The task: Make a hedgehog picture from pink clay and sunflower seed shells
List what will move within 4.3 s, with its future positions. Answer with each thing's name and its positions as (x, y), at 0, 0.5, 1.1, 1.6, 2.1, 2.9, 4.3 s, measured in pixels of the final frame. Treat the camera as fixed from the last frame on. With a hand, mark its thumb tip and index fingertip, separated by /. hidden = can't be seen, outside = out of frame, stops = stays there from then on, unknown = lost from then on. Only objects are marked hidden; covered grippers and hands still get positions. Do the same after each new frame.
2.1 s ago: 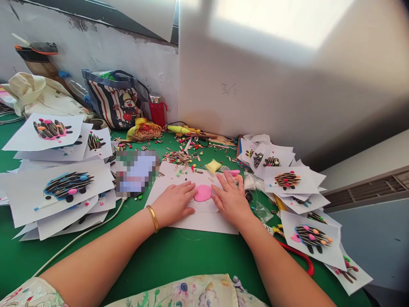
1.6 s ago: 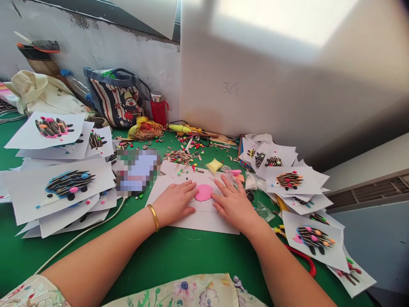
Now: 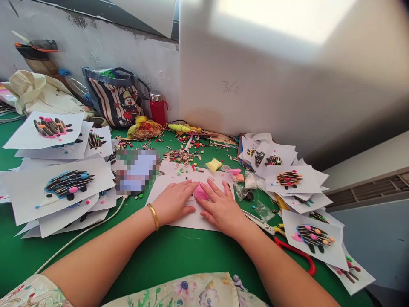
right hand: (201, 212)/(197, 199) (198, 211)/(195, 199) (197, 206)/(195, 193) (196, 203)/(194, 187) (197, 200)/(196, 185) (200, 195)/(200, 183) (194, 202)/(193, 190)

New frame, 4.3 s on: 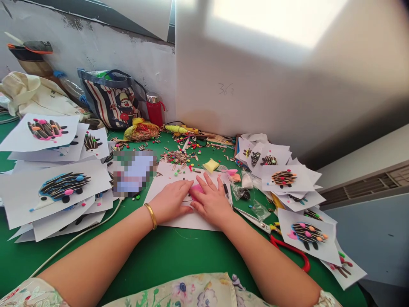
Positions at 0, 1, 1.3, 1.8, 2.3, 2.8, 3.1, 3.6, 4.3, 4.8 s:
left hand: (193, 208)/(195, 185) (191, 209)/(195, 186) (190, 209)/(194, 187) (190, 210)/(194, 187) (190, 210)/(195, 186) (191, 209)/(195, 186) (191, 210)/(195, 186) (191, 210)/(195, 186) (191, 209)/(196, 186) (192, 207)/(199, 194)
right hand: (192, 203)/(190, 191) (197, 199)/(194, 188) (198, 202)/(191, 194) (198, 205)/(192, 199) (207, 199)/(205, 188) (201, 195)/(203, 180) (202, 195)/(205, 178) (205, 193)/(208, 177) (211, 190)/(211, 176) (200, 210)/(199, 193)

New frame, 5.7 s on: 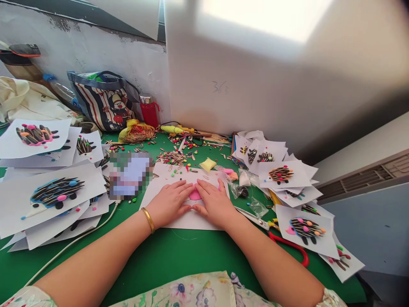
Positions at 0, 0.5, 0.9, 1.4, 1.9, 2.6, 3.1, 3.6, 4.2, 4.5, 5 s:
small clear bag of black clay: (243, 192) (243, 192) (243, 192) (243, 192) (241, 189) (203, 200) (200, 201) (202, 197) (199, 199) (201, 195) (206, 198)
left hand: (191, 207)/(196, 189) (189, 202)/(192, 185) (186, 201)/(193, 186) (188, 205)/(195, 185) (189, 204)/(194, 183) (198, 199)/(195, 196) (197, 202)/(196, 201) (187, 197)/(197, 196) (193, 198)/(199, 197) (191, 196)/(197, 192) (192, 200)/(204, 196)
right hand: (192, 205)/(194, 185) (195, 209)/(196, 188) (192, 214)/(192, 192) (201, 203)/(198, 190) (245, 193)/(243, 187) (203, 206)/(196, 191) (201, 205)/(196, 199) (200, 202)/(198, 188) (201, 203)/(195, 197) (201, 202)/(199, 184) (203, 199)/(198, 189)

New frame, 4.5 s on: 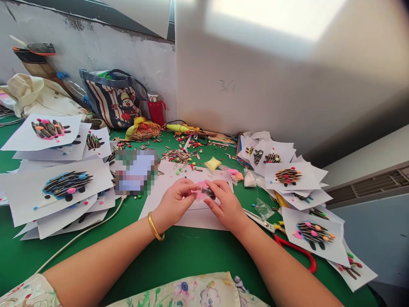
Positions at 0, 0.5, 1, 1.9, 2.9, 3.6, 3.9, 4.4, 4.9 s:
small clear bag of black clay: (206, 193) (212, 195) (208, 198) (207, 201) (209, 193) (208, 195) (207, 197) (209, 196) (208, 201)
left hand: (196, 193)/(202, 190) (197, 197)/(210, 194) (200, 197)/(205, 195) (203, 203)/(205, 204) (197, 192)/(204, 184) (200, 197)/(205, 193) (200, 198)/(204, 193) (200, 197)/(201, 194) (200, 200)/(205, 198)
right hand: (206, 200)/(204, 182) (208, 197)/(204, 187) (205, 203)/(201, 195) (206, 206)/(197, 187) (211, 199)/(205, 183) (211, 202)/(203, 183) (205, 206)/(202, 182) (206, 202)/(203, 183) (202, 207)/(199, 186)

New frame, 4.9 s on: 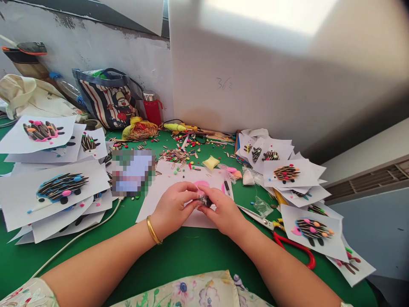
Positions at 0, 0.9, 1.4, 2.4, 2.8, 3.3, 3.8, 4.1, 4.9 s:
small white card with pink clay oval: (202, 185) (202, 185) (202, 185) (202, 185) (202, 185) (198, 194) (197, 192) stops
small clear bag of black clay: (205, 200) (212, 193) (231, 195) (266, 199) stops
small piece of black clay: hidden (187, 188) (188, 192) (212, 189) (220, 187) (213, 194) (210, 194) (212, 195) hidden
left hand: (198, 200)/(203, 198) (194, 190)/(195, 189) (193, 188)/(194, 192) (202, 202)/(202, 210) (192, 204)/(199, 178) (191, 204)/(198, 179) (193, 205)/(196, 180) (197, 204)/(196, 178) (188, 180)/(192, 173)
right hand: (200, 206)/(197, 186) (208, 197)/(207, 179) (237, 187)/(234, 178) (204, 204)/(198, 199) (217, 189)/(214, 184) (211, 195)/(207, 192) (209, 196)/(207, 194) (212, 196)/(211, 195) (209, 203)/(206, 201)

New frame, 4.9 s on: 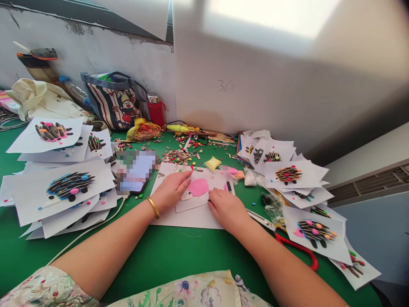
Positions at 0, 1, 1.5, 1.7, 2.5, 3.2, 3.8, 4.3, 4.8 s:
left hand: (190, 180)/(194, 173) (184, 185)/(191, 184) (197, 208)/(199, 179) (198, 209)/(199, 180) (200, 208)/(200, 180) stops
right hand: (211, 202)/(208, 201) (215, 193)/(212, 191) (211, 194)/(208, 193) (210, 200)/(207, 200) (211, 194)/(206, 193) (210, 194)/(207, 193) (211, 195)/(206, 191) (213, 193)/(210, 192) (206, 212)/(206, 189)

